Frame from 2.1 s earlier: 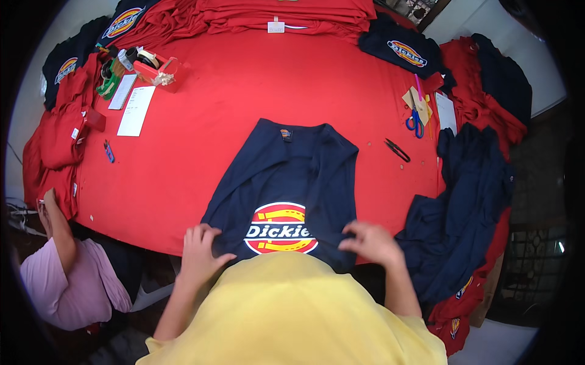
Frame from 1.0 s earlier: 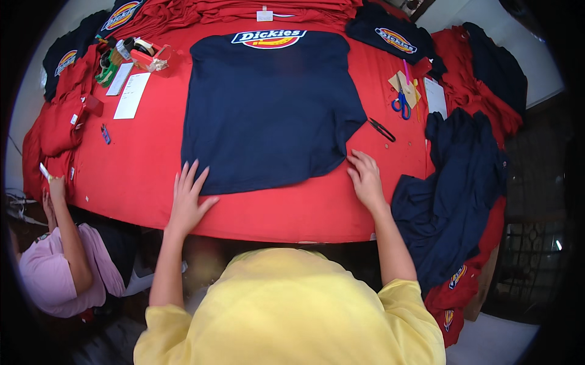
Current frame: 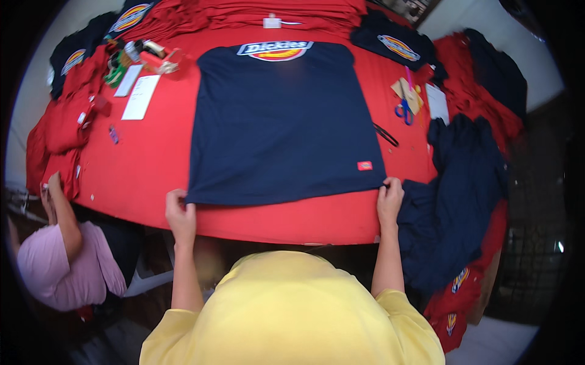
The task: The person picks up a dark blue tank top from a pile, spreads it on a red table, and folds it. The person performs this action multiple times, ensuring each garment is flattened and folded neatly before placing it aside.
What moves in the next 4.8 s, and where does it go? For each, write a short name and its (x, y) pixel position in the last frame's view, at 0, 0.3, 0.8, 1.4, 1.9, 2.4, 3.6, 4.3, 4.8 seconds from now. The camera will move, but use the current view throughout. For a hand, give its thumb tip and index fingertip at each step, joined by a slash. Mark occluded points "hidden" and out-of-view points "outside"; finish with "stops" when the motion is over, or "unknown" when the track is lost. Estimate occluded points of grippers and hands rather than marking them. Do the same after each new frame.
dark blue Dickies tank top: (282, 123) (282, 133) (274, 157) (268, 134) (273, 141) (271, 156) (258, 137) (269, 143) (249, 149)
left hand: (187, 201)/(184, 194) (174, 208)/(174, 193) (163, 209)/(160, 217) (218, 170)/(203, 143) (222, 223)/(213, 226) (194, 277)/(196, 259) (121, 117)/(123, 110) (193, 193)/(179, 183) (190, 204)/(185, 208)
right hand: (384, 188)/(386, 183) (381, 200)/(379, 196) (390, 206)/(400, 215) (330, 164)/(332, 147) (357, 213)/(345, 206) (367, 240)/(358, 236) (429, 115)/(422, 116) (364, 181)/(364, 168) (258, 116)/(254, 115)

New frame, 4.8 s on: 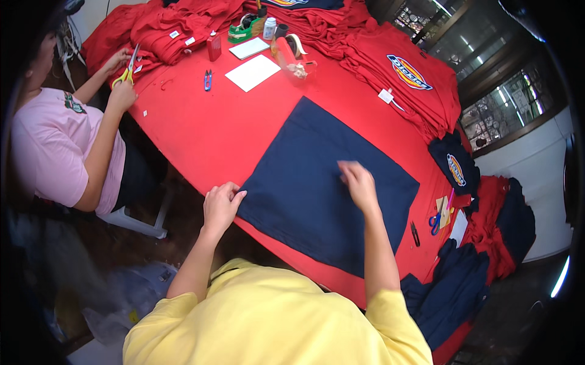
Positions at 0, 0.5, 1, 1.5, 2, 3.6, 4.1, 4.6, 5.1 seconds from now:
dark blue Dickies tank top: (324, 187) (308, 180) (316, 174) (329, 194) (330, 200) (493, 142) (459, 173) stops
dark blue Dickies tank top: (452, 290) (452, 290) (452, 290) (452, 290) (452, 290) (452, 290) (452, 290) (452, 290) (480, 304)
left hand: (243, 195)/(236, 195) (233, 196)/(228, 204) (266, 171)/(275, 159) (275, 166)/(267, 143) (266, 114)/(261, 118) (499, 52)/(496, 52) (424, 158)/(419, 146) (340, 192)/(340, 187) (349, 270)/(357, 262)
right hand: (346, 168)/(342, 164) (303, 99)/(312, 101) (329, 154)/(328, 146) (381, 208)/(386, 201) (380, 267)/(384, 269) (546, 208)/(547, 203) (470, 218)/(473, 215) (471, 296)/(471, 303) (463, 291)/(465, 293)

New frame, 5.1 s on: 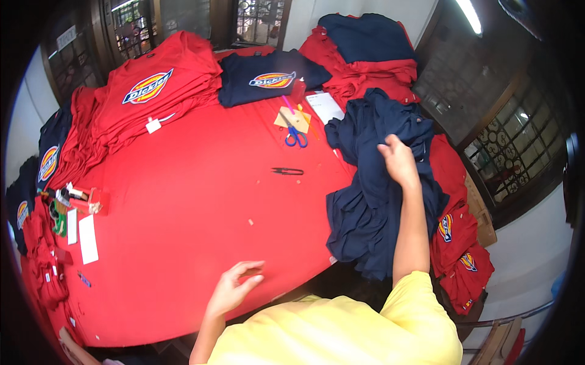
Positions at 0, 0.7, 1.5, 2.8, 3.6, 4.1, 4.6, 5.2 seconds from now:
dark blue Dickies tank top: (384, 178) (221, 279) (232, 330) (225, 253) (223, 246) (227, 247) (226, 248) (219, 248)
left hand: (260, 278)/(260, 263) (165, 295)/(159, 294) outside/(197, 351) (148, 219)/(141, 212) (148, 203)/(150, 207) (159, 201)/(155, 198) (197, 219)/(197, 204) (179, 224)/(176, 215)
right hand: (381, 148)/(386, 145) (244, 232)/(240, 222) (288, 300)/(277, 315) (237, 162)/(243, 159) (223, 159)/(232, 156) (218, 169)/(216, 163) (213, 199)/(199, 192) (205, 210)/(198, 205)

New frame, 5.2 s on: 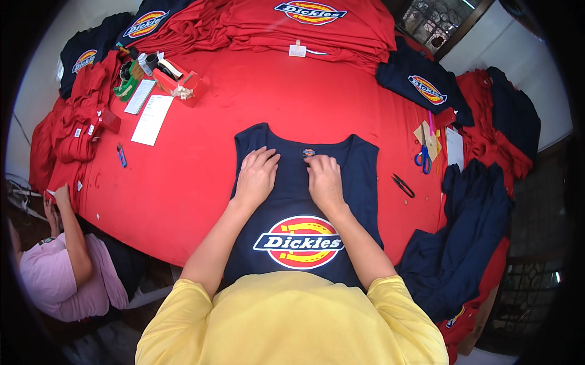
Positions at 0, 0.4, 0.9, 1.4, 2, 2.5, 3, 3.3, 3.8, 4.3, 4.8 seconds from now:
dark blue Dickies tank top: (297, 210) (300, 209) (299, 213) (304, 212) (299, 212) (304, 207) (312, 208) (305, 220) (306, 218) (301, 215) (296, 215)
left hand: (277, 165)/(279, 154) (315, 147)/(312, 143) (316, 148)/(315, 148) (283, 131)/(281, 126) (237, 170)/(225, 171) (260, 232)/(266, 215) (246, 243)/(243, 235) (235, 236)/(237, 229) (255, 240)/(246, 237) (242, 166)/(246, 174) (253, 157)/(251, 149)
right hand: (312, 169)/(310, 159) (321, 159)/(317, 163) (309, 157)/(308, 162) (353, 149)/(352, 137) (295, 145)/(287, 133) (262, 121)/(265, 120) (264, 240)/(266, 234) (290, 222)/(292, 220) (279, 232)/(283, 230) (297, 166)/(291, 163) (289, 139)/(291, 140)

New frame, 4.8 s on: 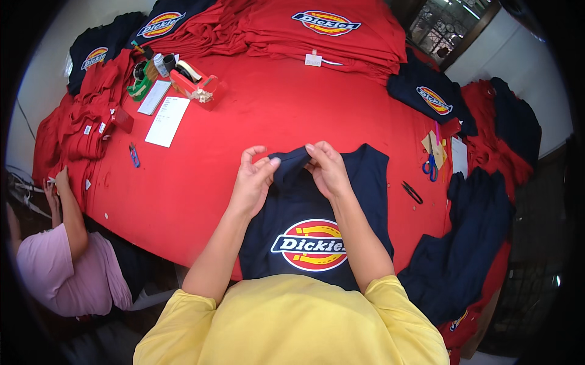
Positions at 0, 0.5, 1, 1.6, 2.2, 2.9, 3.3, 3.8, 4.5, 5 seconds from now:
dark blue Dickies tank top: (313, 219) (314, 221) (311, 216) (326, 223) (329, 220) (320, 227) (321, 171) (315, 168) (317, 183) (315, 182)
left hand: (276, 161)/(273, 154) (289, 180)/(285, 145) (257, 138)/(241, 123) (371, 176)/(371, 155) (315, 170)/(310, 144) (240, 266)/(230, 260) (258, 121)/(241, 89) (258, 208)/(241, 184) (238, 253)/(231, 243) (213, 225)/(213, 229)
right hand: (309, 146)/(311, 146) (313, 181)/(311, 149) (378, 172)/(378, 164) (380, 189)/(383, 177) (393, 199)/(398, 190) (386, 257)/(392, 256) (424, 145)/(428, 136) (383, 204)/(389, 195) (388, 259)/(389, 250) (401, 236)/(402, 236)

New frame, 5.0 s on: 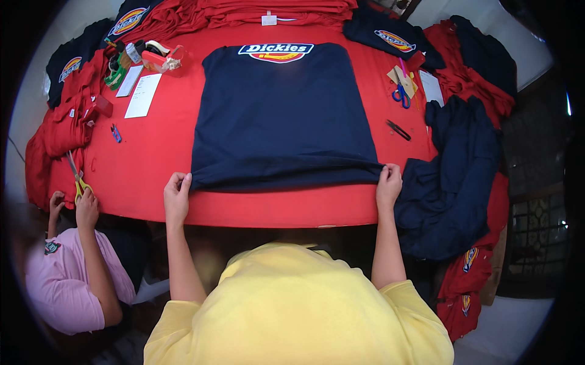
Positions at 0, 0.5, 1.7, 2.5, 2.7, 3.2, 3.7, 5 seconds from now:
dark blue Dickies tank top: (285, 119) (282, 120) (278, 119) (268, 8) (262, 25) (265, 120) stops
left hand: (192, 175)/(192, 181) (199, 184)/(196, 185) (234, 123)/(236, 113) unknown
right hand: (387, 167)/(387, 167) (381, 170)/(384, 167) (297, 182)/(305, 187) (508, 53)/(499, 33) (469, 97)/(462, 74) (374, 182)/(369, 170) (293, 162)/(298, 139) (293, 88)/(285, 76)

